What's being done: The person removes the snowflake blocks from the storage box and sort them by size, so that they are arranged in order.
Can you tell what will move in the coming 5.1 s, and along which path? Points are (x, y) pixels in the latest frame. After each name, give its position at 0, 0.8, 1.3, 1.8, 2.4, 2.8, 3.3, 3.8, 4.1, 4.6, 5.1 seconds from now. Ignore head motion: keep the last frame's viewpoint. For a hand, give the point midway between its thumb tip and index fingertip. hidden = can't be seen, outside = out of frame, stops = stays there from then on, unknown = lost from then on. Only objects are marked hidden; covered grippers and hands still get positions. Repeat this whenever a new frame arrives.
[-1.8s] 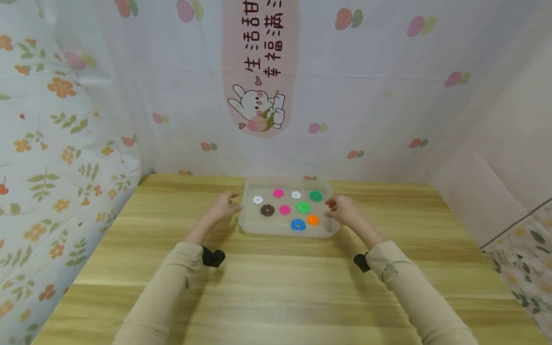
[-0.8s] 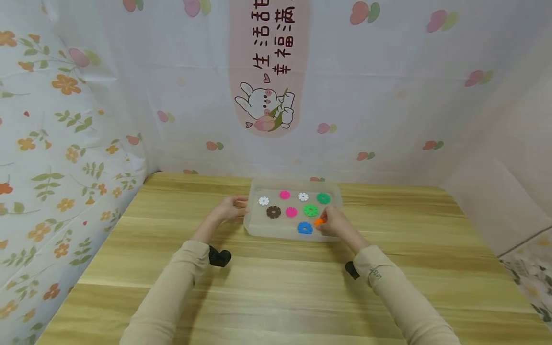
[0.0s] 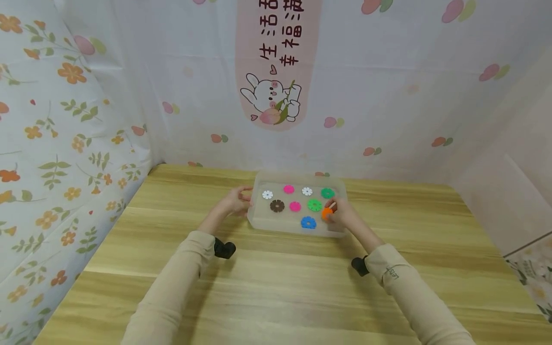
orange snowflake block: (326, 215) (300, 215) (274, 229) (248, 252) (244, 260) stops
right hand: (330, 213) (303, 215) (276, 230) (251, 254) (247, 260) (257, 243) (282, 214) (297, 209) stops

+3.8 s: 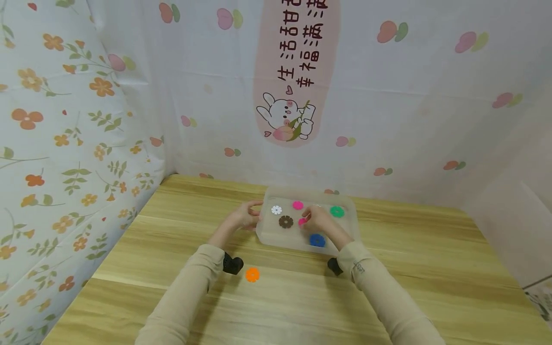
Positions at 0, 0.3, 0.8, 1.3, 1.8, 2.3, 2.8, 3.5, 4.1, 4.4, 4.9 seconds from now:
pink snowflake block: (303, 222) (303, 222) (301, 223) (303, 225) (300, 227) (285, 239) (272, 262) (269, 276) stops
right hand: (306, 224) (306, 223) (306, 225) (308, 225) (303, 227) (288, 240) (278, 264) (274, 275) (277, 260) (283, 238) (305, 211)

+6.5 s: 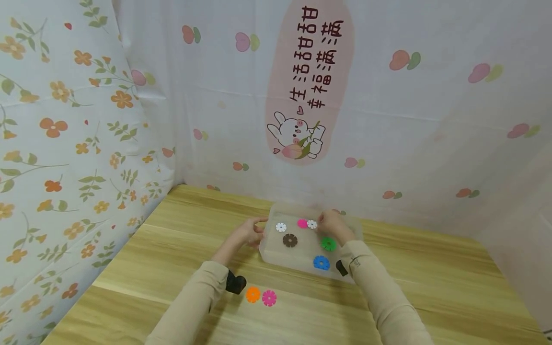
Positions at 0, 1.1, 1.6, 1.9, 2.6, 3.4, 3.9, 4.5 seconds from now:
white snowflake block: (312, 224) (306, 229) (307, 230) (305, 231) (303, 248) (292, 281) (289, 296) (290, 297)
right hand: (320, 229) (313, 229) (311, 229) (311, 230) (307, 249) (296, 283) (295, 297) (294, 296)

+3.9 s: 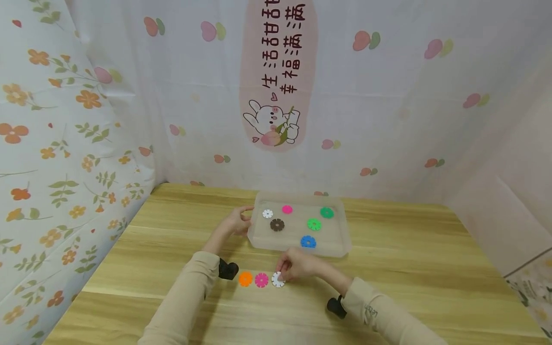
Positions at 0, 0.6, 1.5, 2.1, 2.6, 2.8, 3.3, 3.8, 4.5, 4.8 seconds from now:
right hand: (283, 280) (281, 279) (283, 251) (287, 221) (292, 212) (292, 210) (290, 213) (290, 216) (292, 216) (294, 219)

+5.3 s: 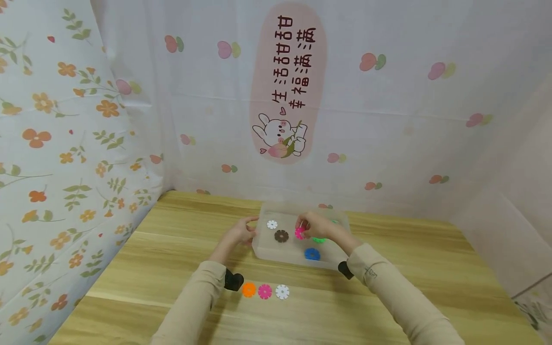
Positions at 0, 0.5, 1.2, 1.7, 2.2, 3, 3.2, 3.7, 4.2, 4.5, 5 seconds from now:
pink snowflake block: (300, 233) (302, 247) (299, 271) (299, 290) stops
right hand: (303, 234) (303, 249) (303, 273) (304, 289) (302, 289) (296, 257) (293, 251) (285, 237) (280, 226) (278, 225) (274, 225)

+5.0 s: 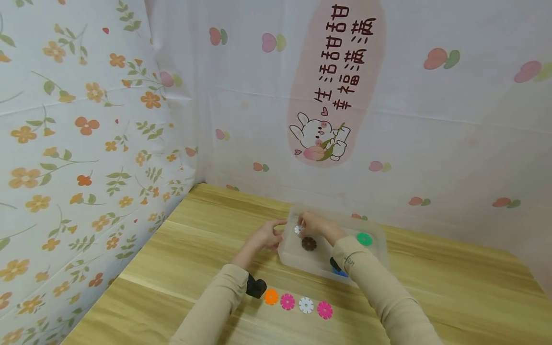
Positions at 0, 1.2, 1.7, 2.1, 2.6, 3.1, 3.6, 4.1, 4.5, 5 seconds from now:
white snowflake block: (298, 230) (307, 232) (317, 240) (327, 248) (341, 266) (352, 285) (348, 303) (345, 312) stops
right hand: (303, 231) (310, 230) (321, 239) (330, 249) (345, 264) (356, 285) (353, 303) (350, 313) (350, 309) (350, 276)

